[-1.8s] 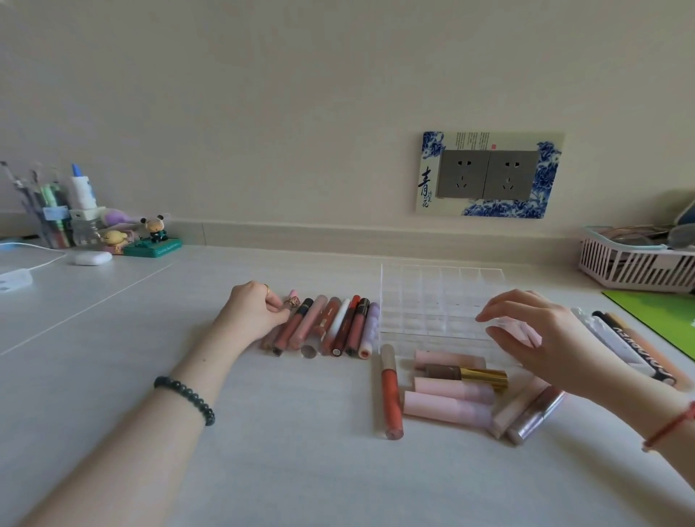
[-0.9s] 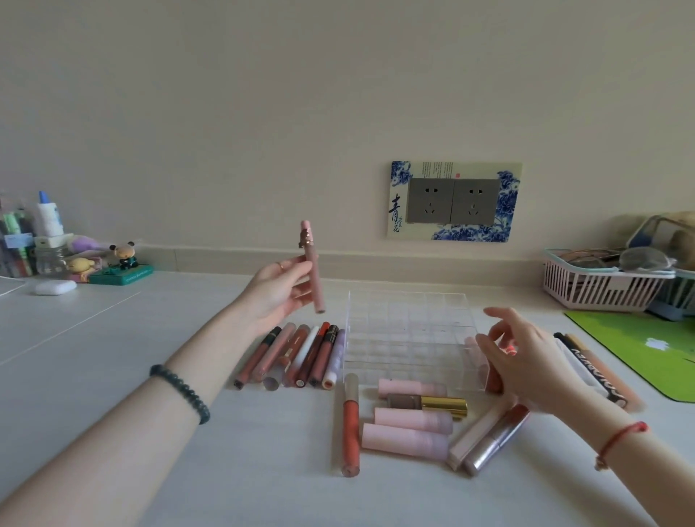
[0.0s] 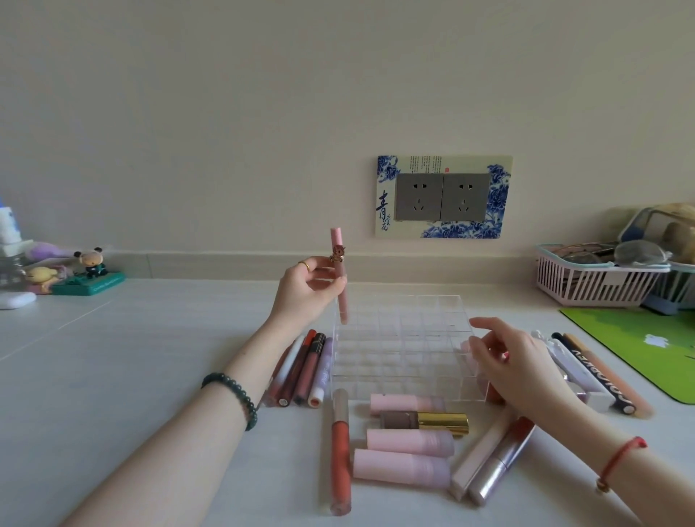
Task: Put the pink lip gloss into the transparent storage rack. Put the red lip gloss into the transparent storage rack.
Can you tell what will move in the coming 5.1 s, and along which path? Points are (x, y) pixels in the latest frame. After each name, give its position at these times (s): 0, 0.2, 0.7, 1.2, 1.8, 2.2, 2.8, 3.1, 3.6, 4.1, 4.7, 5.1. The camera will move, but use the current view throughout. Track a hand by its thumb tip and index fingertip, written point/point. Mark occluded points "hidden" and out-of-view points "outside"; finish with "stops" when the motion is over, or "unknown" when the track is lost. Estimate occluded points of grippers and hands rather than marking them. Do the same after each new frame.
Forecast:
red Colorkey lip gloss: (298, 367) (298, 367) (298, 367) (298, 367) (298, 367) (298, 367) (298, 367) (298, 367) (296, 371) (297, 348) (333, 312) (366, 309)
left hand: (345, 277)/(342, 266) (345, 280)/(343, 269) (352, 285)/(349, 278) (353, 286)/(349, 279) (354, 288)/(351, 280) (353, 279)/(347, 273) (306, 319)/(305, 320) (319, 322)/(296, 327) (322, 324)/(296, 328) (312, 290)/(305, 308) (320, 235)/(328, 245) (362, 246)/(368, 242)
right hand: (470, 332)/(466, 311) (471, 332)/(466, 310) (470, 332)/(464, 309) (471, 332)/(465, 309) (470, 332)/(466, 309) (471, 333)/(466, 310) (470, 334)/(462, 313) (469, 334)/(463, 313) (470, 333)/(464, 311) (469, 335)/(464, 313) (396, 333)/(389, 297) (366, 312)/(357, 300)

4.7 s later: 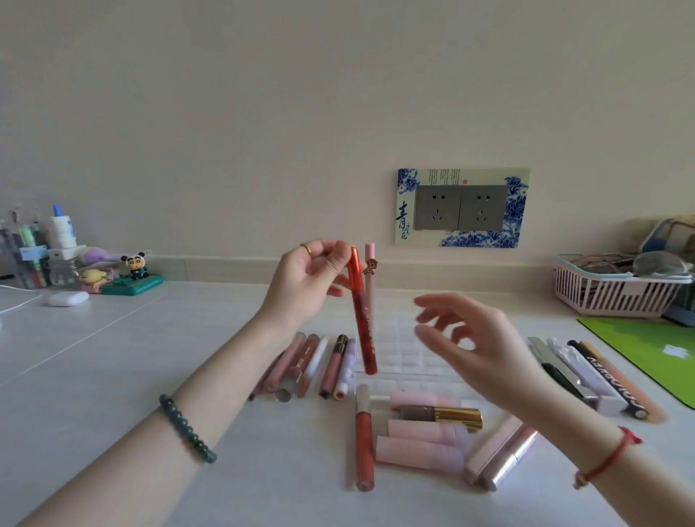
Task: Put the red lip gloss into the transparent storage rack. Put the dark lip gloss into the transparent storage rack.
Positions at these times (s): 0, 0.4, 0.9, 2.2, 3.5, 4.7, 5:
red Colorkey lip gloss: (362, 311) (390, 309) (394, 268) (387, 288) stops
dark rose lip gloss with black cap: (261, 384) (261, 384) (261, 384) (261, 384) (264, 369) (369, 297) (368, 307)
left hand: (348, 245)/(355, 253) (386, 254)/(391, 251) (333, 295)/(345, 292) (300, 311)/(308, 309) (279, 344)/(275, 340) (373, 288)/(372, 273) (372, 296)/(369, 286)
right hand: (415, 333)/(410, 301) (388, 314)/(380, 303) (395, 271)/(392, 263) (386, 293)/(387, 289) (498, 343)/(491, 331) (377, 302)/(371, 303) (377, 308)/(370, 324)

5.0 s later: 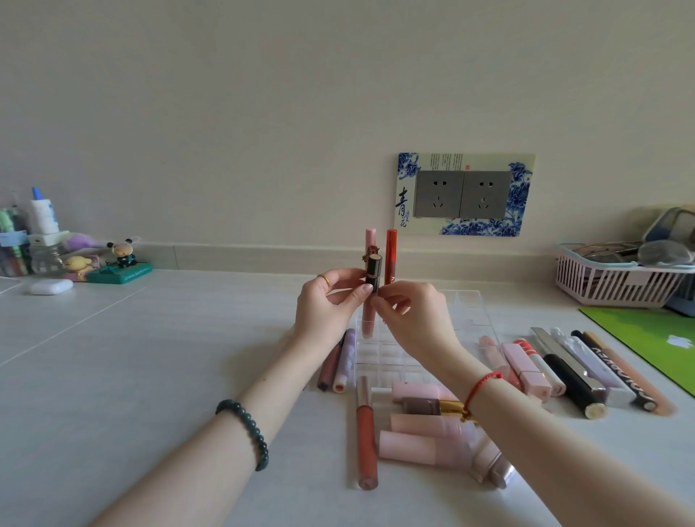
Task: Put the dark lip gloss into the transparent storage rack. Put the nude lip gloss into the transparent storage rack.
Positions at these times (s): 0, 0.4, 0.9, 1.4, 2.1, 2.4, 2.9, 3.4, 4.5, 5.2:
nude peach lip gloss: (630, 372) (630, 372) (630, 372) (630, 372) (630, 372) (630, 372) (634, 373) (641, 294) (414, 276) (411, 276)
left hand: (372, 284)/(370, 273) (369, 291)/(367, 283) (364, 304)/(365, 294) (363, 305)/(366, 297) (362, 316)/(344, 295) (356, 332)/(348, 308) (353, 336)/(354, 320) (359, 337)/(357, 316) (361, 332)/(357, 312) (365, 336)/(358, 314)
right hand: (378, 296)/(371, 314) (372, 295)/(364, 309) (372, 301)/(364, 307) (371, 301)/(364, 311) (554, 278)/(545, 269) (615, 350)/(616, 345) (615, 349)/(638, 383) (636, 299)/(628, 294) (413, 274)/(410, 267) (408, 275)/(406, 267)

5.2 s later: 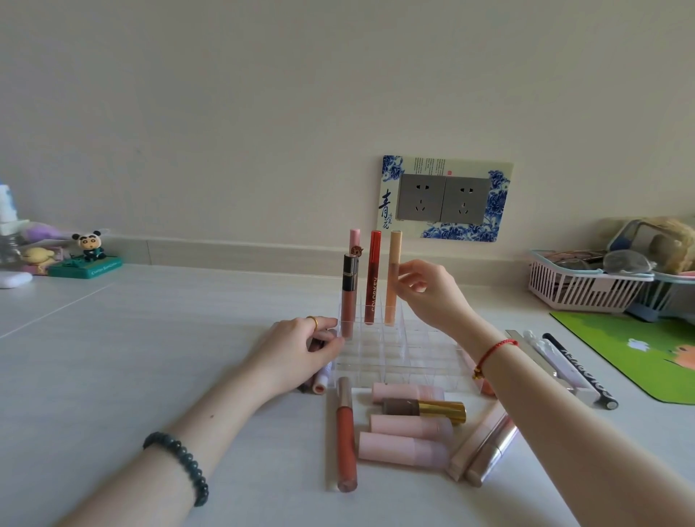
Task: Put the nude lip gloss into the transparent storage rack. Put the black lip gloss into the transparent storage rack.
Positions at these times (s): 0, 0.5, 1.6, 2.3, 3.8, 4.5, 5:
black Colorkey lip gloss: (580, 371) hidden (589, 375) (523, 236) (415, 279) stops
right hand: (390, 277)/(389, 269) (415, 250)/(416, 235) (576, 365)/(593, 371) (515, 241)/(517, 233) (411, 281)/(411, 281) (434, 254)/(444, 236) (480, 416)/(471, 409)

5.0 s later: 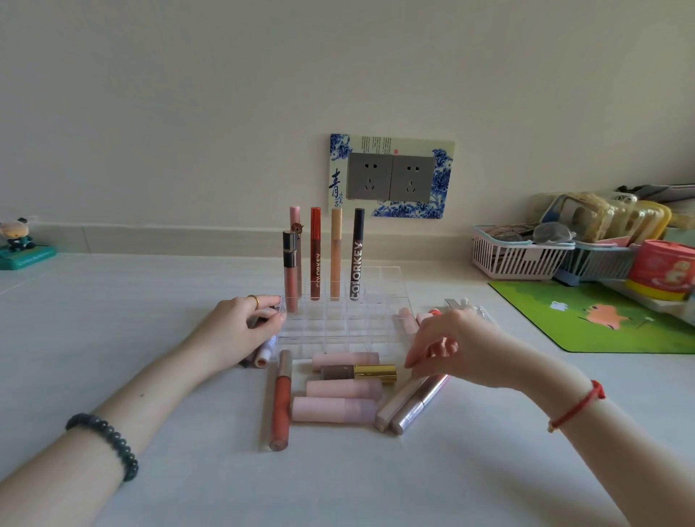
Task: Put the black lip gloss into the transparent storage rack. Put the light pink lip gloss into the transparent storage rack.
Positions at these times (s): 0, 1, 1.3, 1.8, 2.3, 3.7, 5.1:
light pink slim lip gloss: (404, 396) (433, 250) (408, 231) (396, 222) (378, 252) (374, 260) (374, 260)
pale lilac lip gloss with figurine cap: (489, 329) (489, 329) (489, 329) (489, 329) (489, 329) (489, 329) (494, 281)
right hand: (409, 375)/(401, 369) (426, 259)/(423, 253) (402, 231)/(398, 234) (389, 222)/(391, 220) (371, 257)/(373, 251) (446, 228)/(444, 217) (495, 267)/(502, 302)

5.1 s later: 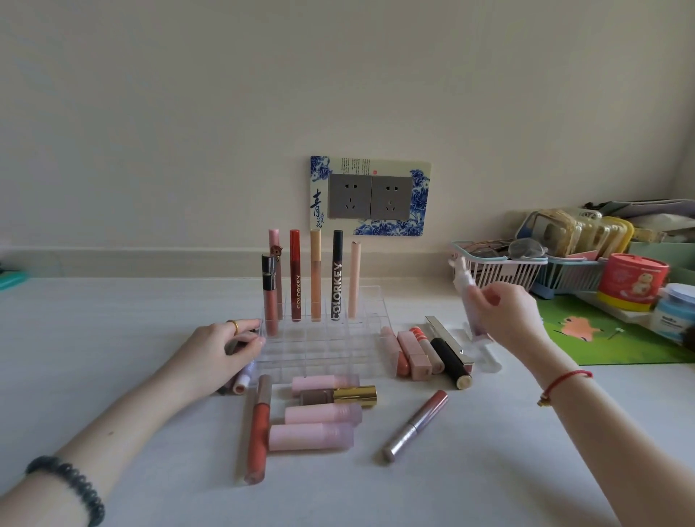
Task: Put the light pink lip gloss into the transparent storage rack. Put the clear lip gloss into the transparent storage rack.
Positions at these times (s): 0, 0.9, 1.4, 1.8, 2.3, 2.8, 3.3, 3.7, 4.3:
pale lilac lip gloss with figurine cap: (470, 299) (383, 248) (372, 263) (373, 277) (374, 277) (374, 277) (374, 277) (374, 277) hidden
clear silver square lip gloss: (450, 343) (450, 343) (450, 343) (450, 343) (450, 343) (450, 343) (450, 343) (449, 307) (312, 268)
right hand: (471, 285)/(478, 318) (378, 247)/(384, 235) (365, 263)/(373, 250) (365, 279)/(372, 266) (382, 270)/(387, 252) (446, 320)/(450, 318) (434, 327)/(456, 335) (440, 288)/(448, 309) (319, 257)/(319, 256)

